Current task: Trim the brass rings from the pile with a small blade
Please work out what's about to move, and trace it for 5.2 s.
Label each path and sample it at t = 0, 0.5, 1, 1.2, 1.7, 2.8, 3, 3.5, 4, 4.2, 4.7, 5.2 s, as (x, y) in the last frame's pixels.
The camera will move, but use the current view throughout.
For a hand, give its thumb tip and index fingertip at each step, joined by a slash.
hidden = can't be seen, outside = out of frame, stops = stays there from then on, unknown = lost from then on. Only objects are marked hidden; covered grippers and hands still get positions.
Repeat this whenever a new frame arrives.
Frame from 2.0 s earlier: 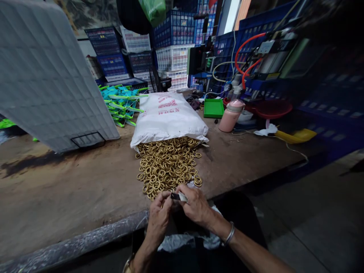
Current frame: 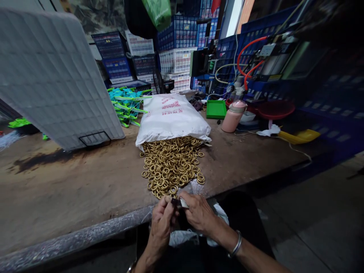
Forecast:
small blade with white-wrapped handle: (181, 202) (187, 193) (172, 193) (174, 192) (188, 188) (182, 200) (184, 193) (182, 191) (183, 195) (183, 196) (185, 194) (187, 190)
left hand: (173, 199)/(173, 207) (174, 207)/(175, 219) (164, 204)/(167, 202) (163, 203)/(166, 205) (171, 198)/(170, 199) (171, 198)/(170, 200) (170, 198)/(172, 200) (172, 199)/(172, 205) (173, 199)/(176, 210) (173, 199)/(176, 210) (175, 198)/(177, 209) (177, 194)/(180, 202)
right hand: (188, 208)/(180, 205) (193, 199)/(187, 196) (177, 197)/(173, 193) (181, 197)/(175, 193) (178, 190)/(182, 199) (172, 198)/(177, 204) (175, 193)/(179, 201) (174, 191)/(177, 202) (174, 193)/(177, 202) (174, 193)/(177, 203) (177, 192)/(179, 203) (179, 188)/(182, 197)

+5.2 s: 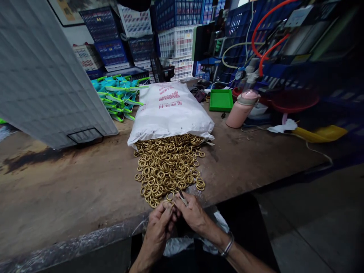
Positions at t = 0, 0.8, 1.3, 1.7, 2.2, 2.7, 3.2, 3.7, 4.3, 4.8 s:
small blade with white-wrapped handle: (183, 199) (178, 211) (174, 196) (171, 192) (184, 191) (177, 192) (177, 200) (177, 198) (173, 202) (173, 206)
handful of brass rings: hidden hidden (158, 250) (145, 245) (153, 225) hidden hidden hidden hidden (139, 233)
brass ring: hidden hidden hidden hidden (177, 191) (168, 205) (166, 206) (166, 205) (164, 206) hidden
left hand: (172, 206)/(175, 214) (170, 211)/(171, 219) (161, 221)/(172, 234) (147, 222)/(152, 218) (158, 206)/(159, 205) (167, 205)/(169, 202) (167, 208)/(167, 211) (164, 205)/(167, 215) (164, 208)/(164, 217) (142, 211)/(146, 210)
right hand: (174, 197)/(177, 208) (181, 218)/(174, 218) (178, 202)/(175, 197) (177, 195)/(174, 190) (177, 191)/(179, 195) (167, 207)/(170, 204) (167, 198)/(173, 206) (169, 195)/(174, 205) (181, 208)/(174, 205) (175, 210)/(173, 204)

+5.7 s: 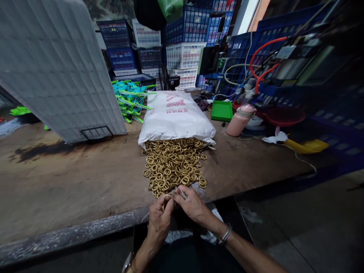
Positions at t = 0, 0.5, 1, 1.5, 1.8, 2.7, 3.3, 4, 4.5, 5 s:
small blade with white-wrapped handle: (182, 194) (185, 193) (177, 198) (172, 192) (178, 190) (181, 193) (178, 200) (183, 196) (187, 182) (193, 183)
brass ring: hidden hidden hidden hidden hidden (173, 198) (171, 200) (180, 211) hidden hidden
left hand: (175, 199)/(176, 202) (172, 196)/(172, 204) (171, 203)/(170, 210) (154, 200)/(156, 202) (156, 201)/(159, 202) (173, 198)/(175, 202) (172, 197)/(171, 201) (179, 212)/(178, 221) (185, 215)/(185, 218) unknown
right hand: (173, 193)/(177, 200) (179, 193)/(181, 200) (186, 204)/(179, 199) (176, 195)/(174, 191) (181, 195)/(179, 191) (174, 192)/(180, 200) (183, 205)/(176, 203) (188, 202)/(183, 198) (191, 185)/(187, 179) (190, 183)/(189, 184)

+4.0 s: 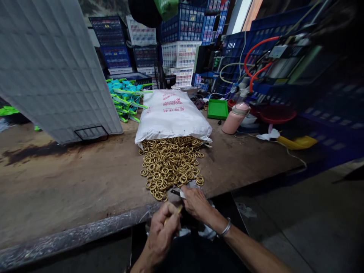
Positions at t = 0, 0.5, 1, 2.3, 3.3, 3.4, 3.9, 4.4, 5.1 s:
small blade with white-wrapped handle: (181, 194) (185, 180) (191, 181) (183, 208) (172, 201) (171, 199) (184, 192) (187, 190) (191, 198)
brass ring: hidden hidden (186, 177) (177, 208) (168, 227) (167, 229) hidden hidden hidden
brass ring: hidden hidden hidden hidden hidden hidden (172, 196) (177, 197) (179, 200)
left hand: (178, 210)/(176, 219) (183, 213)/(184, 216) unknown
right hand: (186, 200)/(181, 197) (189, 183)/(185, 177) (187, 181)/(187, 182) (184, 211)/(181, 212) (179, 204)/(171, 195) (179, 202)/(172, 197) (176, 192)/(178, 197) (179, 192)/(180, 200) (183, 197)/(185, 202)

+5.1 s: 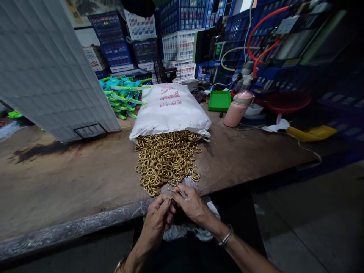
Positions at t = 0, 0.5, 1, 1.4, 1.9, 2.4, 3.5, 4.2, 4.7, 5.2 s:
small blade with white-wrapped handle: (183, 194) (182, 196) (177, 201) (178, 193) (171, 184) (175, 187) (179, 190) (175, 184) (164, 173) (172, 179)
handful of brass rings: hidden hidden hidden (158, 223) (155, 218) hidden hidden hidden (150, 216) hidden
brass ring: (170, 196) (171, 198) (169, 200) (162, 205) hidden hidden hidden hidden hidden hidden
brass ring: hidden hidden hidden hidden hidden (167, 188) (169, 193) (165, 201) hidden hidden
left hand: (170, 198)/(172, 207) (168, 199)/(168, 205) (168, 201)/(168, 209) (162, 203)/(168, 209) (157, 202)/(161, 205) (167, 190)/(169, 193) (165, 193)/(166, 200) (163, 202)/(166, 210) (151, 199)/(156, 202) (159, 182)/(161, 182)
right hand: (174, 194)/(176, 199) (177, 196)/(177, 202) (183, 205)/(176, 203) (183, 196)/(180, 193) (177, 188)/(175, 183) (177, 189)/(174, 188) (175, 191)/(173, 195) (181, 188)/(175, 185) (170, 176)/(164, 173) (173, 181)/(168, 179)

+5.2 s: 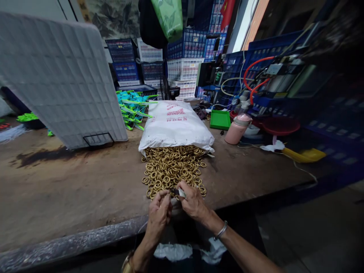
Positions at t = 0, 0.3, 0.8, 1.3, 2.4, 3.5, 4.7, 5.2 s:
small blade with white-wrapped handle: (181, 193) (185, 191) (185, 194) (179, 199) (179, 176) (185, 193) (203, 187) (202, 190)
handful of brass rings: hidden hidden hidden hidden (162, 215) hidden (170, 219) (171, 216)
left hand: (171, 194)/(170, 195) (177, 193)/(175, 202) (176, 197)/(177, 208) (175, 196)/(173, 203) (163, 198)/(166, 204) (179, 201)/(180, 206) (175, 203)/(175, 212) (172, 200)/(175, 205)
right hand: (182, 195)/(177, 192) (178, 188)/(180, 196) (178, 192)/(183, 200) (185, 205)/(180, 206) (183, 180)/(180, 180) (177, 193)/(181, 205) (207, 193)/(201, 191) (204, 193)/(202, 191)

